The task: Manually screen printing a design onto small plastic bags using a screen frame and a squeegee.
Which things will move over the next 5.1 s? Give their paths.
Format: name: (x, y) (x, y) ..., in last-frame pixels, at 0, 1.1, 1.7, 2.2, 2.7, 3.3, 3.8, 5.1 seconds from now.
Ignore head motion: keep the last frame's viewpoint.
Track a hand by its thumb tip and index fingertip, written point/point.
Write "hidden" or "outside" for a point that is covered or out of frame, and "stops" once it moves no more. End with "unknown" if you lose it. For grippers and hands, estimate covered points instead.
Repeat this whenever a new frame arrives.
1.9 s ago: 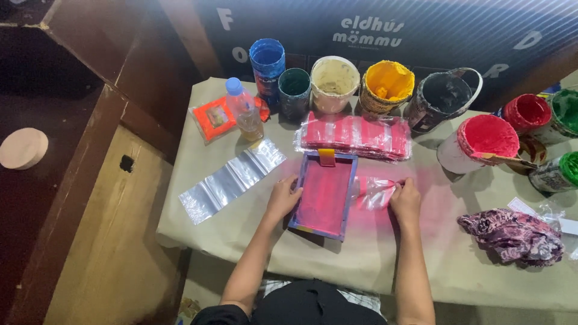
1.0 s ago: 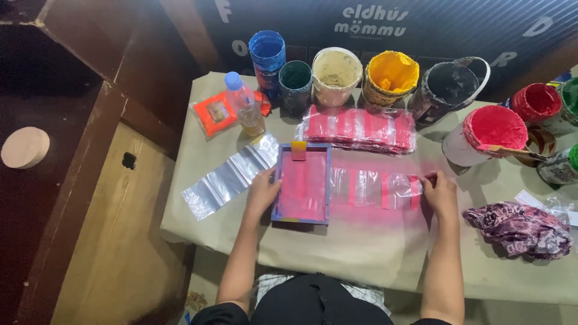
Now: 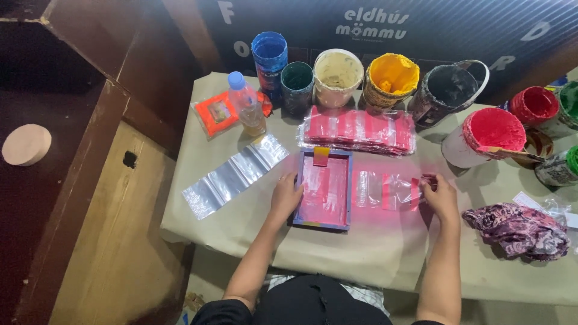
blue screen printing frame: (324, 190) (324, 189) (282, 184) (282, 183) (318, 188) (324, 187) stops
small yellow squeegee: (322, 156) (322, 156) (278, 152) (278, 150) (315, 154) (320, 155) (319, 157) (332, 195)
left hand: (305, 188)/(300, 174) (305, 188)/(301, 171) (261, 185)/(258, 167) (262, 184)/(258, 166) (297, 187)/(295, 168) (305, 188)/(301, 168) (302, 185)/(300, 167) (295, 213)/(303, 170)
right hand: (421, 183)/(427, 177) (430, 181)/(434, 174) (373, 174)/(368, 162) (335, 172)/(332, 159) (361, 168)/(352, 153) (350, 160)/(342, 149) (323, 155)/(320, 142) (336, 199)/(331, 195)

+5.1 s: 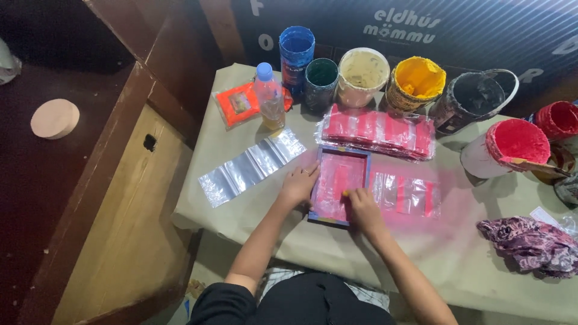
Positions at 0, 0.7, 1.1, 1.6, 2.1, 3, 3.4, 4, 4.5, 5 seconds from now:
small yellow squeegee: (346, 194) (342, 209) (344, 179) (346, 180) (335, 213) (351, 189) (335, 188) (341, 177) (350, 184) (328, 206)
left hand: (308, 209)/(319, 167) (307, 208)/(319, 167) (306, 207)/(320, 168) (307, 205)/(320, 167) (311, 198)/(323, 169) (317, 180)/(322, 169) (316, 176)/(320, 169) (308, 201)/(318, 163) (314, 181)/(320, 163) (318, 179)/(322, 167)
right hand: (349, 199)/(344, 194) (349, 214)/(341, 208) (343, 185)/(343, 181) (347, 185)/(345, 180) (340, 217)/(336, 211) (352, 192)/(352, 189) (337, 193)/(335, 187) (340, 181)/(343, 177) (347, 188)/(353, 185) (329, 212)/(328, 202)

